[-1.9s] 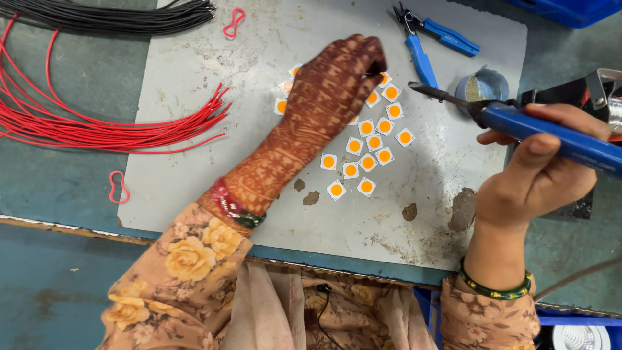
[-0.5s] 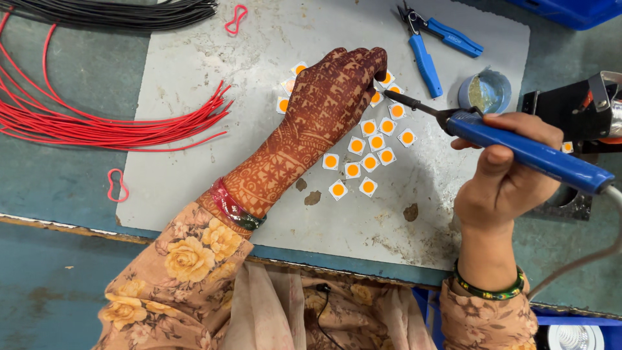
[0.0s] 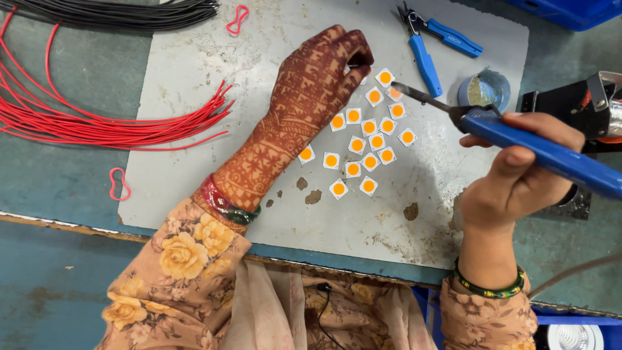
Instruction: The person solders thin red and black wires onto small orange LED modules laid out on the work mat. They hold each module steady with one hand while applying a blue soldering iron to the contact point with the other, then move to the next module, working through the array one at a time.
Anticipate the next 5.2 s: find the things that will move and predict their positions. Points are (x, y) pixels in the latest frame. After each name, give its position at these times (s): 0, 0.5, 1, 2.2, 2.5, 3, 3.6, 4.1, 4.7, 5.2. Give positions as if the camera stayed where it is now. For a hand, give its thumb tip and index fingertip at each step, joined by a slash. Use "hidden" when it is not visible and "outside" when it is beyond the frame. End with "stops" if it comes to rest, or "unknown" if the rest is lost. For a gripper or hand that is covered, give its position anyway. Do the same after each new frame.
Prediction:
blue soldering iron: (525, 146) (588, 90) (543, 98) (527, 98) (522, 98) (503, 105) (499, 109) (491, 109) (504, 111) (485, 109)
thin solder wire: (356, 66) (372, 65) (388, 64) (375, 54) (375, 55) (375, 54) (363, 56) (361, 55) (358, 51) (353, 51)
left hand: (368, 66)/(365, 53) (365, 49)/(380, 44) (389, 54)/(385, 40) (362, 39)/(360, 31) (362, 39)/(359, 30) (363, 37)/(361, 28) (349, 36)/(344, 29) (349, 34)/(345, 26) (349, 29)/(346, 22) (345, 29)/(340, 21)
right hand: (520, 156)/(518, 122) outside/(611, 86) (546, 101)/(531, 81) (528, 100)/(515, 85) (519, 102)/(511, 86) (492, 110)/(495, 91) (494, 117)/(495, 91) (485, 114)/(485, 94) (500, 121)/(508, 91) (478, 114)/(481, 93)

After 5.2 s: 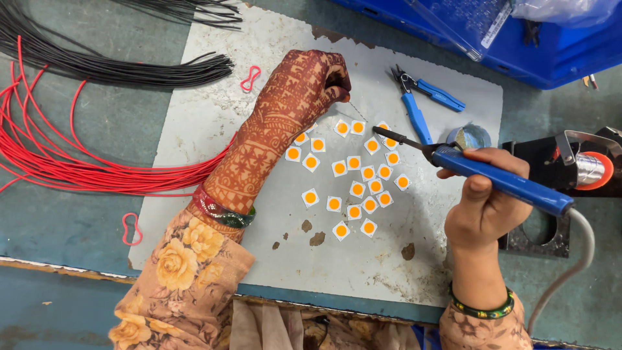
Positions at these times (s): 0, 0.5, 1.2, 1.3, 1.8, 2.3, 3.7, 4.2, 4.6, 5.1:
blue soldering iron: (481, 173) (481, 173) (494, 188) (487, 184) (471, 172) (468, 171) (568, 209) (522, 140) (468, 146) (458, 148)
thin solder wire: (358, 112) (358, 112) (361, 111) (367, 117) (356, 111) (352, 111) (336, 112) (340, 113) (357, 113) (357, 114)
left hand: (351, 93)/(347, 87) (351, 93)/(347, 87) (352, 95)/(347, 87) (355, 99)/(351, 92) (348, 92)/(345, 88) (342, 91)/(341, 88) (329, 95)/(329, 90) (332, 92)/(334, 87) (351, 96)/(346, 87) (347, 96)/(343, 89)
right hand: (476, 180)/(475, 156) (475, 184)/(478, 157) (481, 201)/(494, 164) (479, 195)/(488, 163) (467, 182)/(467, 156) (463, 180)/(463, 154) (618, 230)/(582, 203) (524, 146)/(507, 124) (460, 153)/(460, 134) (447, 152)/(452, 135)

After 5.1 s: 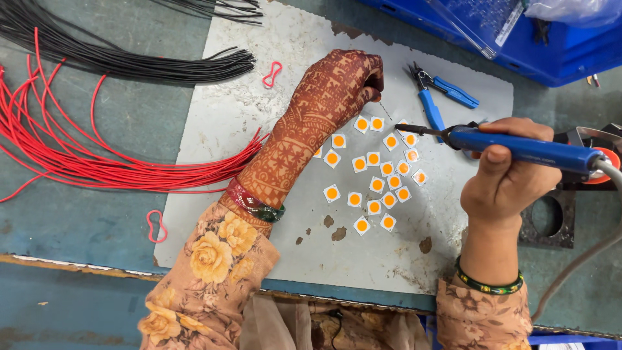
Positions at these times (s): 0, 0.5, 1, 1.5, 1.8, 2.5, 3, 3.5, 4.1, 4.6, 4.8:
blue soldering iron: (501, 146) (513, 148) (506, 144) (503, 142) (499, 146) (512, 150) (498, 147) (496, 146) (506, 149) (495, 154) (494, 155)
thin solder wire: (387, 112) (386, 109) (379, 108) (377, 108) (376, 110) (373, 102) (372, 106) (372, 106) (369, 108) (367, 115) (366, 115)
left hand: (377, 94)/(373, 87) (376, 91)/(372, 85) (369, 89)/(369, 84) (370, 89)/(368, 84) (369, 93)/(367, 87) (363, 82)/(361, 79) (363, 87)/(359, 80) (363, 88)/(359, 79) (359, 89)/(357, 84) (354, 98)/(355, 94) (355, 99)/(355, 95)
right hand: (495, 150)/(489, 132) (511, 154)/(503, 134) (509, 147)/(495, 127) (501, 145)/(489, 126) (499, 148)/(486, 129) (514, 155)/(500, 133) (498, 149)/(484, 131) (492, 150)/(483, 131) (507, 159)/(499, 130) (492, 164)/(482, 137) (488, 166)/(479, 139)

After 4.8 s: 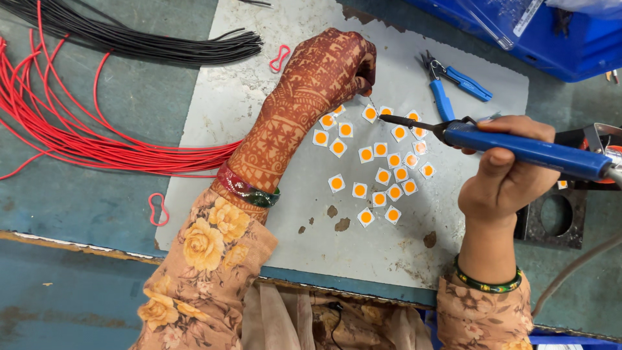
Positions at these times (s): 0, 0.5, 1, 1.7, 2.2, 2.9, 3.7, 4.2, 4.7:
blue soldering iron: (505, 145) (489, 160) (534, 143) (527, 143) (518, 145) (529, 173) (523, 169) (520, 169) (512, 172)
thin solder wire: (373, 104) (374, 102) (398, 115) (395, 117) (393, 117) (393, 130) stops
left hand: (362, 86)/(363, 82) (365, 85)/(363, 78) (387, 97)/(387, 88) (385, 101)/(385, 92) (384, 100)/(385, 93) (387, 119)/(385, 112) (388, 119)/(385, 111) (386, 122)/(384, 114) (384, 123)/(383, 115)
right hand: (499, 155)/(490, 128) (476, 170)/(484, 137) (559, 154)/(536, 131) (534, 149)/(514, 131) (521, 153)/(506, 134) (546, 194)/(541, 156) (527, 183)/(525, 148) (526, 184)/(522, 149) (518, 186)/(519, 152)

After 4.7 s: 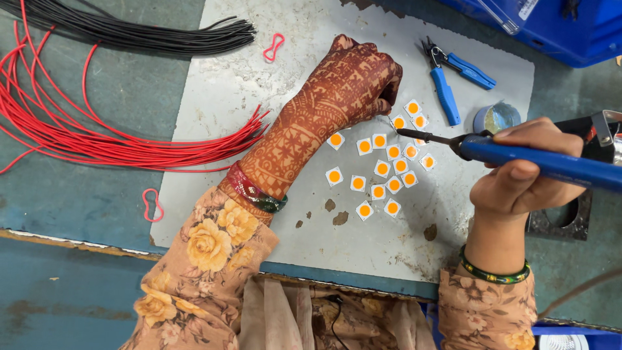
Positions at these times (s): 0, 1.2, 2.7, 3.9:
blue soldering iron: (518, 157) (519, 161) (516, 158) (510, 170)
thin solder wire: (392, 122) (390, 105) (381, 126) (373, 131)
left hand: (384, 110)/(383, 102) (378, 93)/(377, 86) (371, 115)/(373, 102) (362, 119)/(365, 111)
right hand: (524, 172)/(526, 137) (523, 179)/(524, 141) (530, 173)/(522, 138) (520, 191)/(524, 151)

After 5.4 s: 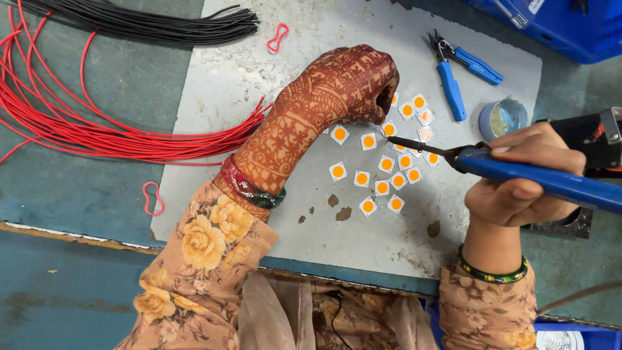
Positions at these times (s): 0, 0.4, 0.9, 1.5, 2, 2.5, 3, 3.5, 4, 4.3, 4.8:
blue soldering iron: (513, 172) (512, 176) (508, 183) (507, 175) (503, 177) (495, 184) (505, 185) (506, 202) (495, 197) (482, 209) (508, 188)
thin solder wire: (383, 131) (382, 132) (383, 127) (369, 125) (370, 127) (368, 128) (365, 136) (362, 145) (361, 144) (364, 141) hidden
left hand: (374, 119)/(378, 108) (373, 121)/(377, 108) (372, 115)/(374, 103) (357, 114)/(359, 103) (362, 118)/(363, 107) (360, 123)/(363, 110) (351, 127)/(352, 118) (354, 139)/(349, 127) (354, 138)/(350, 126) (356, 130)/(352, 115) (343, 127)/(343, 117)
right hand: (526, 192)/(529, 150) (521, 198)/(529, 152) (502, 200)/(508, 155) (513, 197)/(520, 156) (501, 199)/(516, 154) (489, 205)/(500, 160) (514, 216)/(520, 165) (501, 225)/(500, 173) (493, 220)/(485, 171) (474, 230)/(472, 179) (529, 219)/(527, 170)

